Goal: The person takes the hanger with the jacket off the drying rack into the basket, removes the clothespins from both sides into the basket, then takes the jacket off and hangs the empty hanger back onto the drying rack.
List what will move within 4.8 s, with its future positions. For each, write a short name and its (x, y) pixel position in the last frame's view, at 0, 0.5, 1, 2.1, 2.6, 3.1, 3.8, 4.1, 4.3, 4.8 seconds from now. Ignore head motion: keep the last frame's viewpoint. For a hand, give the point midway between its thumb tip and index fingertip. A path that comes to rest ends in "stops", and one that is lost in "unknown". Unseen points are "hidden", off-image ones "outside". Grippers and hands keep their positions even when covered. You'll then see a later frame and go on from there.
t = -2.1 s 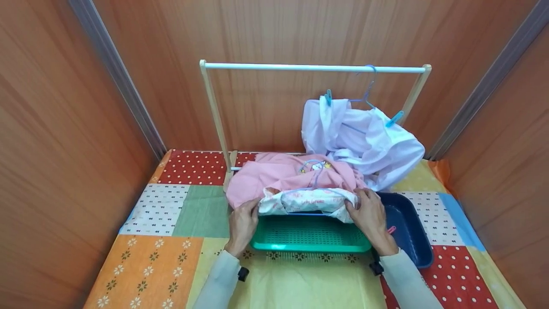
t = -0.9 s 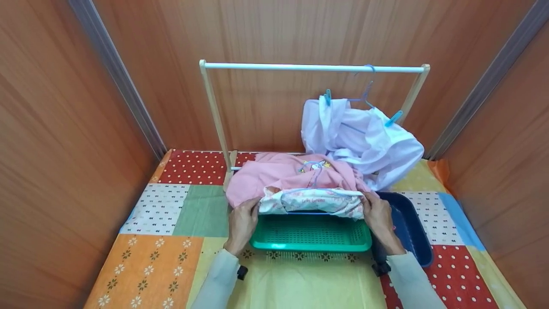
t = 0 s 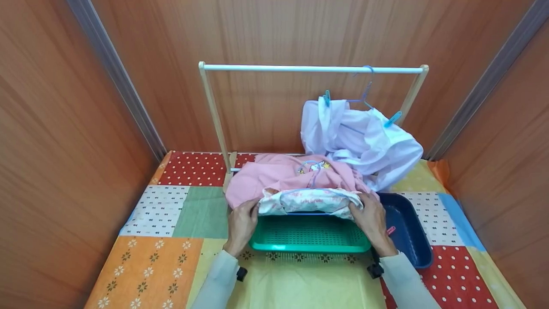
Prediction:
blue wire hanger: (309, 202) (308, 200) (307, 199) (304, 197) (300, 196) (295, 194) (300, 196) stops
right hand: (348, 198) (357, 199) (361, 202) (367, 197) (365, 198) (360, 197) (375, 195) (364, 199) (357, 202) (351, 202)

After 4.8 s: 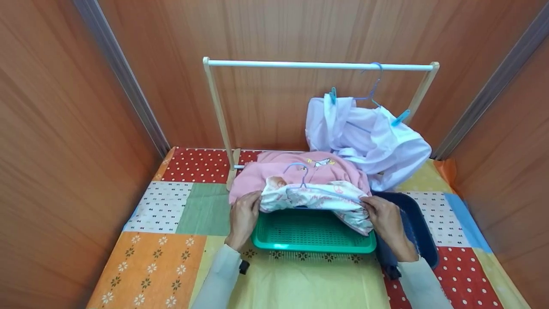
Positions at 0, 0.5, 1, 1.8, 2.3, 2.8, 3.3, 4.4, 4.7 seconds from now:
blue wire hanger: (306, 197) (312, 197) (323, 198) (325, 203) (339, 200) (365, 189) (362, 163) (338, 112) (331, 108)
right hand: (356, 202) (366, 201) (381, 201) (382, 207) (402, 200) (429, 194) (426, 185) (391, 139) (382, 131)

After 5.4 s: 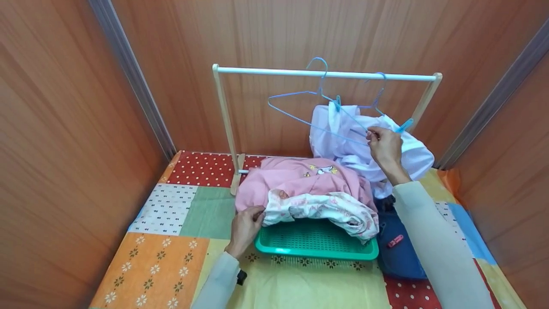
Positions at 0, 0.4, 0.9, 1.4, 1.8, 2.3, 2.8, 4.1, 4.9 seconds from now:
blue wire hanger: (319, 111) (303, 109) (288, 112) (276, 116) (275, 118) (269, 118) stops
right hand: (365, 130) (349, 128) (332, 129) (320, 130) (316, 134) (326, 133) (349, 131) (370, 191) (366, 204)

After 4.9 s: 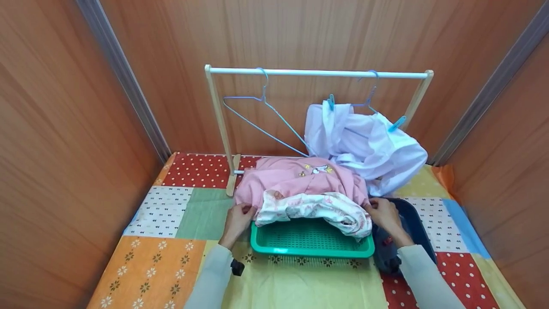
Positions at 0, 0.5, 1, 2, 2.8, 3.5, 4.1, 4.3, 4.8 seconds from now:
pink jacket with floral lining: (303, 191) (303, 191) (300, 195) (300, 197) (302, 197) (303, 196) (295, 199) stops
left hand: (250, 207) (246, 207) (256, 206) (241, 198) (240, 202) (243, 186) (273, 207) (277, 218) (276, 227)
right hand: (361, 202) (361, 200) (349, 205) (350, 191) (354, 188) (352, 181) (335, 191) (331, 202) (333, 211)

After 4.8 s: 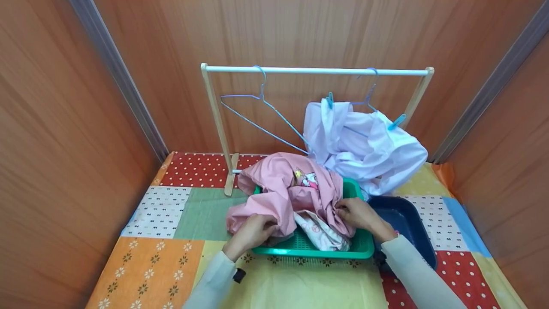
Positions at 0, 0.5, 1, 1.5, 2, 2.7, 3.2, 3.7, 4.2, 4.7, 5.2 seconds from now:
left hand: (275, 228) (243, 216) (236, 212) (231, 205) (242, 189) (280, 216) (284, 243) (274, 208) (254, 175) (255, 180) (262, 171)
right hand: (332, 211) (338, 187) (327, 177) (335, 178) (330, 161) (329, 190) (323, 223) (321, 213) (315, 182) (311, 191) (318, 179)

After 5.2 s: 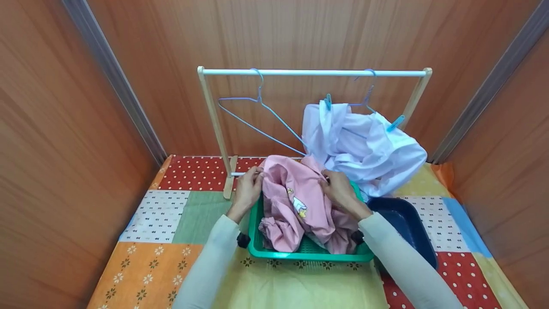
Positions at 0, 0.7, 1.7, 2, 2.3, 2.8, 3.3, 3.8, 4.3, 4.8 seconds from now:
pink jacket with floral lining: (302, 204) (298, 208) (301, 213) (301, 213) (301, 213) (302, 212) (301, 215) (301, 217) (301, 215) (299, 212)
left hand: (261, 174) (294, 225) (256, 194) (251, 197) (250, 200) (249, 193) (246, 188) (251, 197) (250, 191) (254, 168)
right hand: (317, 181) (323, 225) (319, 185) (317, 185) (313, 187) (319, 183) (317, 197) stops

